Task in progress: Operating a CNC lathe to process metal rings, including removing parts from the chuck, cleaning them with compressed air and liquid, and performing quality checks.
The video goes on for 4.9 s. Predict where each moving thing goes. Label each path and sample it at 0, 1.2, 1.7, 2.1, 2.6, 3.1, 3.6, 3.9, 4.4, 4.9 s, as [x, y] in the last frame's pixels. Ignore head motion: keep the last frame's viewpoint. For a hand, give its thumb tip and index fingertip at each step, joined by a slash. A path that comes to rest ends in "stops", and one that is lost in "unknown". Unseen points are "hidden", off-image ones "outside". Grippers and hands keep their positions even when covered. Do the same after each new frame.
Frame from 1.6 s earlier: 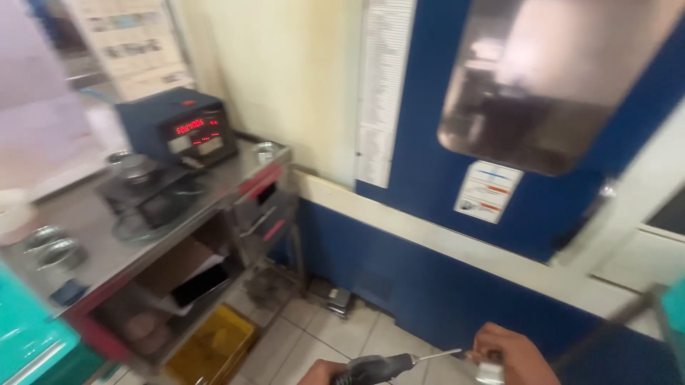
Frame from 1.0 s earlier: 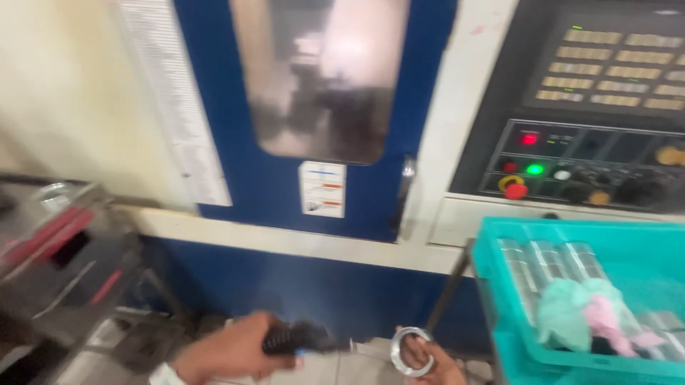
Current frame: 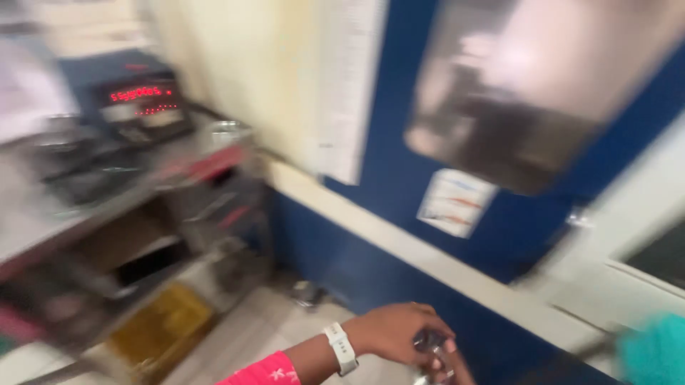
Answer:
shiny metal ring: [430, 348] [79, 120] [78, 124] [78, 126] [80, 134] [81, 134] [84, 134] [86, 134] [78, 133] [89, 138]
left hand: [440, 370]/[460, 341] [115, 154]/[60, 136] [110, 155]/[63, 137] [108, 152]/[59, 140] stops

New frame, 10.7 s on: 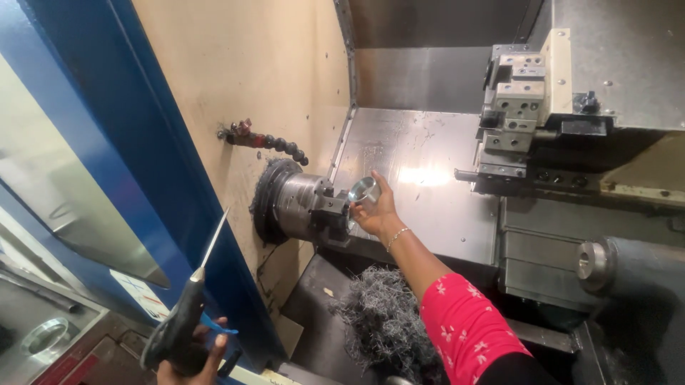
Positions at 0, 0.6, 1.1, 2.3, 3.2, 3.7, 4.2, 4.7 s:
black air gun with blue trigger: [182, 326] [348, 323] [379, 283] [372, 255] [271, 265] [197, 254] stops
shiny metal ring: [365, 191] [409, 252] [432, 265] [428, 295] [369, 210] [354, 208] [355, 208] [347, 209]
shiny metal ring: [351, 212] [389, 264] [412, 278] [427, 313] [374, 220] hidden hidden hidden
left hand: [226, 335]/[199, 316] [360, 331]/[339, 312] [376, 296]/[353, 291] [358, 283]/[350, 258] [293, 296]/[275, 270] [226, 288]/[225, 268] [222, 282]/[217, 266] [223, 286]/[219, 271]
right hand: [375, 170]/[353, 187] [414, 225]/[394, 247] [438, 240]/[419, 261] [436, 291]/[424, 293] [373, 199]/[372, 209] [354, 202]/[356, 202] [353, 202]/[356, 203] [348, 205]/[351, 207]

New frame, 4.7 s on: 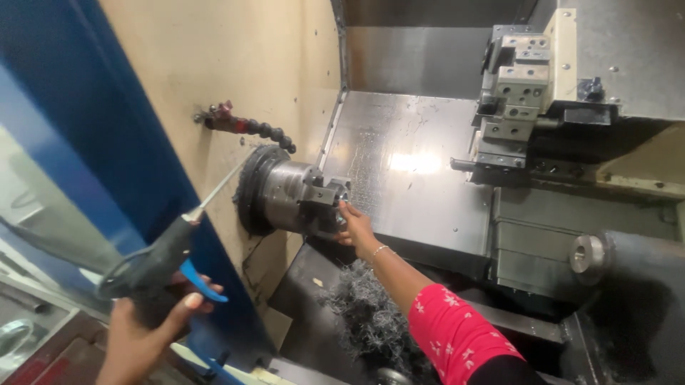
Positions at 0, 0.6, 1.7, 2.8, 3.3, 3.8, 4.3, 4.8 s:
black air gun with blue trigger: [158, 267] [163, 272] [175, 331] outside outside outside outside outside
blue sliding lathe door with window: [53, 209] outside outside outside stops
left hand: [195, 299]/[193, 281] [194, 303]/[195, 286] outside/[227, 361] outside outside outside outside outside
right hand: [341, 204]/[344, 205] [339, 200]/[337, 205] outside outside outside outside outside outside

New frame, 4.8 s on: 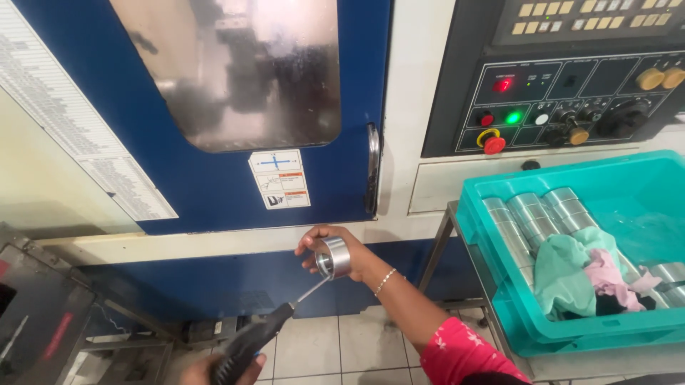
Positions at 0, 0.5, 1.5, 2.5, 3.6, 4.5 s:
black air gun with blue trigger: [252, 342] [254, 336] [234, 329] [234, 338] [229, 339] [228, 314]
shiny metal ring: [332, 258] [335, 253] [334, 239] [308, 260] [313, 247] [322, 244]
left hand: [256, 358]/[238, 354] [264, 350]/[247, 346] [246, 344]/[227, 349] [245, 349]/[230, 357] [240, 353]/[223, 360] [246, 329]/[228, 326]
right hand: [303, 238]/[304, 243] [308, 239]/[312, 241] [322, 210]/[328, 223] [307, 247]/[312, 242] [316, 242]/[303, 234] [290, 224]/[295, 226]

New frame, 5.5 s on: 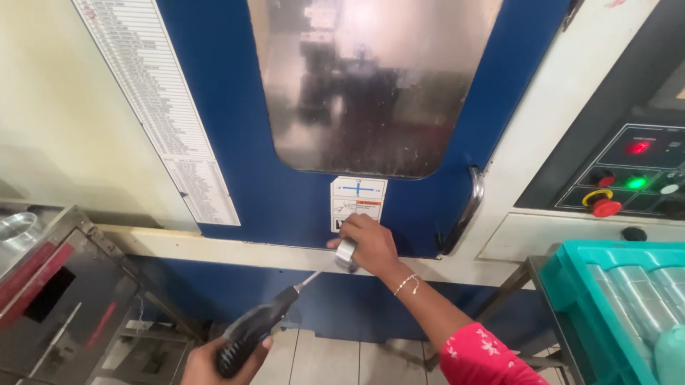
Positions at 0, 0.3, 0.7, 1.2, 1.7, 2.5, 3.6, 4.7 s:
black air gun with blue trigger: [255, 328] [263, 335] [388, 282] [602, 295] hidden hidden hidden hidden
shiny metal ring: [347, 255] [368, 275] [467, 321] outside outside outside outside outside
left hand: [270, 345]/[252, 345] [273, 352]/[256, 345] [409, 313]/[398, 302] [608, 335]/[588, 292] outside outside outside outside
right hand: [334, 239]/[348, 238] [364, 265]/[367, 261] [461, 317]/[451, 300] outside [302, 376]/[286, 380] outside outside outside

